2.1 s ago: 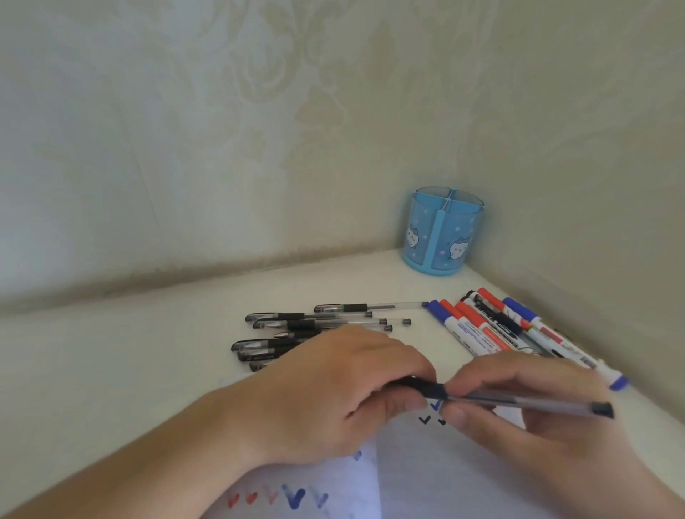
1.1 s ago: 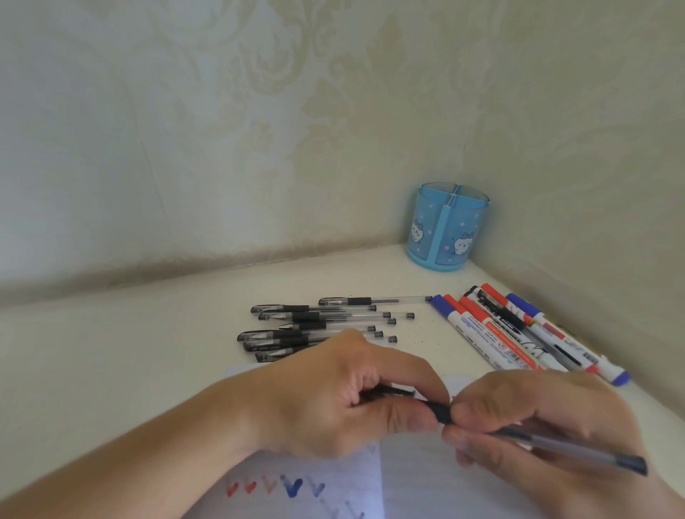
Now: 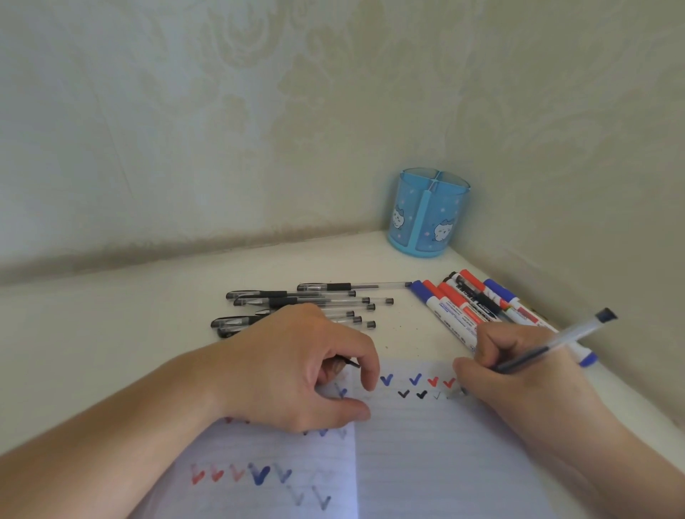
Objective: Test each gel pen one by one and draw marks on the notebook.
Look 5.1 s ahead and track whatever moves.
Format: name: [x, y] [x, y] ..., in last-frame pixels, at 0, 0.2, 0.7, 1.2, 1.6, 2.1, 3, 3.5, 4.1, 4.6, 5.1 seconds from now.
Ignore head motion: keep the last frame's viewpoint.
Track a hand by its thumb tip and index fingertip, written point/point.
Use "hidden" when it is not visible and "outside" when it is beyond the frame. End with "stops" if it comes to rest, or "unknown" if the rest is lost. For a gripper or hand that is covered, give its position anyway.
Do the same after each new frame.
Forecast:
black gel pen: [537, 351] [535, 350] [520, 351] [471, 361] [477, 369] [441, 329] [499, 301] [495, 294] stops
black gel pen: [354, 286] [354, 286] [354, 286] [354, 286] [354, 286] [354, 286] [335, 247] [468, 362] [530, 330] [560, 343] [549, 350]
left hand: [372, 413]/[371, 390] [371, 415]/[373, 391] [383, 334]/[379, 310] [392, 347]/[404, 336] [392, 346]/[401, 343] [382, 322]/[382, 294] [302, 247]/[304, 244] [416, 357]/[407, 357] [400, 423]/[399, 356] [384, 426]/[373, 373] [380, 425]/[372, 374]
right hand: [452, 366]/[495, 386] [457, 361]/[495, 381] [506, 359]/[469, 335] [469, 382]/[446, 360] [465, 381]/[445, 354] [458, 327]/[451, 324] [502, 302]/[499, 316] [448, 370]/[435, 346] [515, 354]/[461, 328] [472, 346]/[518, 377] [475, 362]/[521, 381]

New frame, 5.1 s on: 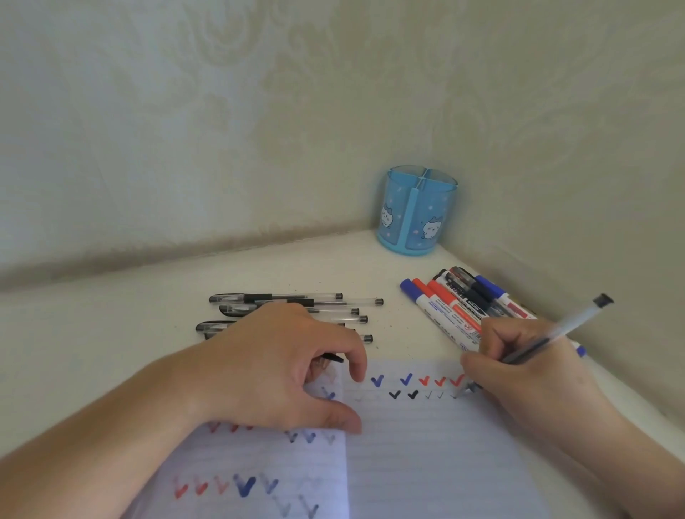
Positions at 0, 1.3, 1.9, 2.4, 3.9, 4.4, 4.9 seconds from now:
black gel pen: [537, 346] [457, 352] [422, 340] [492, 285] [472, 303] stops
black gel pen: [275, 297] [275, 297] [275, 297] [275, 297] [468, 407] [480, 432] [543, 355]
left hand: [370, 427]/[362, 376] [384, 348]/[390, 338] [370, 332]/[371, 318] [250, 271]/[263, 263] [398, 394]/[357, 414] [417, 421]/[335, 420] [394, 393]/[329, 378]
right hand: [465, 360]/[511, 378] [487, 396]/[464, 365] [442, 369]/[428, 326] [518, 301]/[517, 292] [432, 404]/[422, 386] unknown

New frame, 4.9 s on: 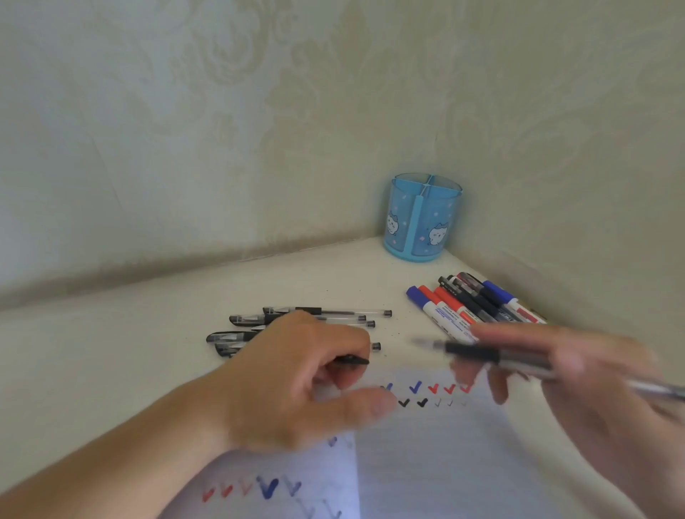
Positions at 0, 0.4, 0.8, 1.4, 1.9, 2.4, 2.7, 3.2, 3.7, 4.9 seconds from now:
black gel pen: [546, 365] [559, 347] [552, 349] [554, 344] [525, 374] [481, 382] [483, 394] [455, 328] [510, 303] [497, 312]
black gel pen: [327, 311] [327, 311] [327, 311] [327, 311] [327, 311] [327, 311] [327, 311] [327, 311] [326, 313] [473, 379]
left hand: [401, 403]/[337, 388] [377, 383]/[383, 381] [374, 387]/[380, 383] [386, 394]/[402, 364] [397, 370]/[395, 346] [398, 381]/[391, 364] [397, 388]/[391, 372] [368, 330]/[371, 286] [274, 300]/[280, 306] [398, 378]/[401, 381]
right hand: [461, 314]/[422, 270] [486, 351]/[527, 372] [486, 358]/[528, 376] [479, 339]/[531, 366] [509, 382]/[495, 366] [474, 390]/[456, 366] [473, 409]/[456, 383] [477, 328]/[463, 321] [519, 316]/[518, 323] [457, 379]/[434, 362]

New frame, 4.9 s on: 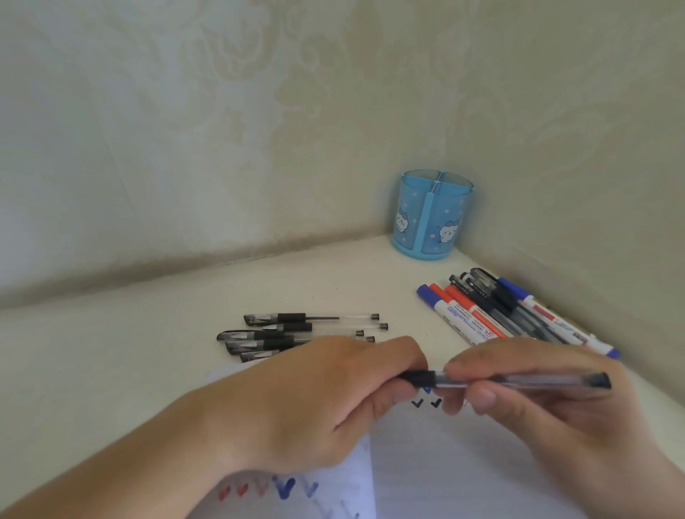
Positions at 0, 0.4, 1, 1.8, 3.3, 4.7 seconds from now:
black gel pen: [492, 380] [499, 389] [473, 384] [474, 382] [476, 381] [498, 310]
black gel pen: [311, 318] [311, 318] [311, 318] [311, 318] [311, 318] [317, 259]
left hand: [416, 378]/[418, 382] [426, 393]/[434, 390] [372, 453]/[371, 375] [371, 447]/[373, 378] [394, 344]/[424, 335] [273, 246]/[283, 257]
right hand: [481, 381]/[455, 363] [503, 354]/[461, 364] [398, 395]/[409, 396] [404, 383]/[432, 404] [458, 387]/[439, 362] [500, 311]/[505, 308]

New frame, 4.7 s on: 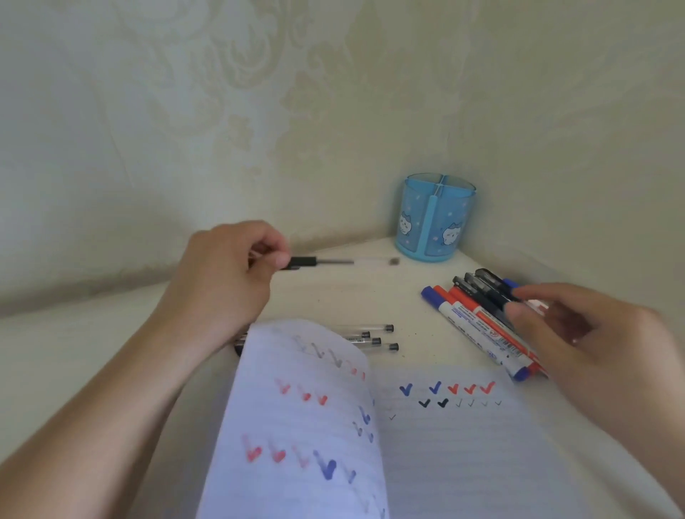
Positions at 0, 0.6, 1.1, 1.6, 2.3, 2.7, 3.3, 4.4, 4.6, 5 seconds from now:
black gel pen: [324, 261] [436, 412] [453, 412] [500, 354] [494, 376] [494, 376] [504, 371] [440, 355] [474, 307] [522, 307]
clear gel pen with black grip: [353, 329] [353, 329] [353, 329] [353, 329] [353, 329] [353, 329] [353, 329] [353, 329] [353, 329] [329, 328]
left hand: [281, 249]/[291, 260] [386, 400]/[392, 386] [395, 386]/[390, 412] [386, 469]/[391, 388] [396, 473]/[385, 406] [387, 471]/[381, 401] [377, 361]/[396, 328] [379, 336]/[406, 319] [368, 331]/[380, 293] [297, 315]/[299, 326]
right hand: [505, 311]/[510, 308] [426, 420]/[402, 387] [431, 399]/[401, 369] [530, 339]/[476, 352] [408, 378]/[444, 400] [409, 379]/[456, 408] [473, 381]/[444, 361] [450, 364]/[440, 350] [490, 309]/[485, 314] [528, 318]/[531, 320]

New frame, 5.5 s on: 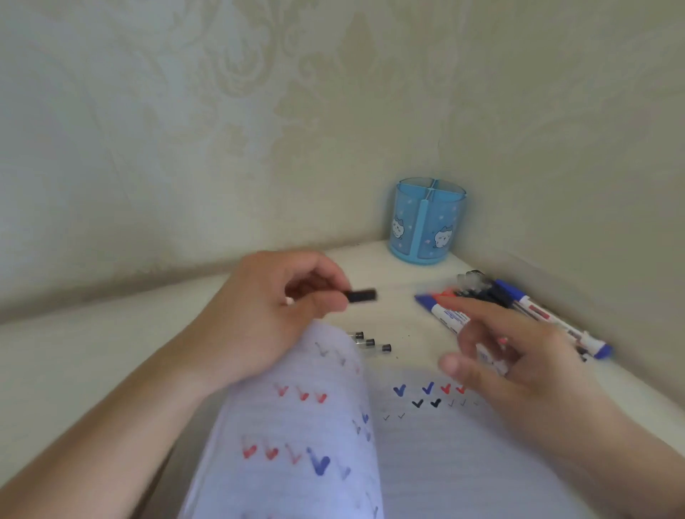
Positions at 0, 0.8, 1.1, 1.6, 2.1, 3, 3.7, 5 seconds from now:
clear gel pen with black grip: [391, 291] [490, 369] [500, 364] [508, 348] outside hidden hidden hidden
black gel pen: [268, 344] [268, 344] [268, 344] [268, 344] hidden hidden [297, 348] [515, 390]
left hand: [348, 300]/[348, 299] [394, 442]/[367, 409] [390, 444]/[364, 409] [378, 357]/[358, 371] outside unknown
right hand: [448, 359]/[436, 312] [422, 361]/[468, 389] [438, 359]/[479, 384] [452, 353]/[442, 343] [45, 302]/[38, 321] unknown

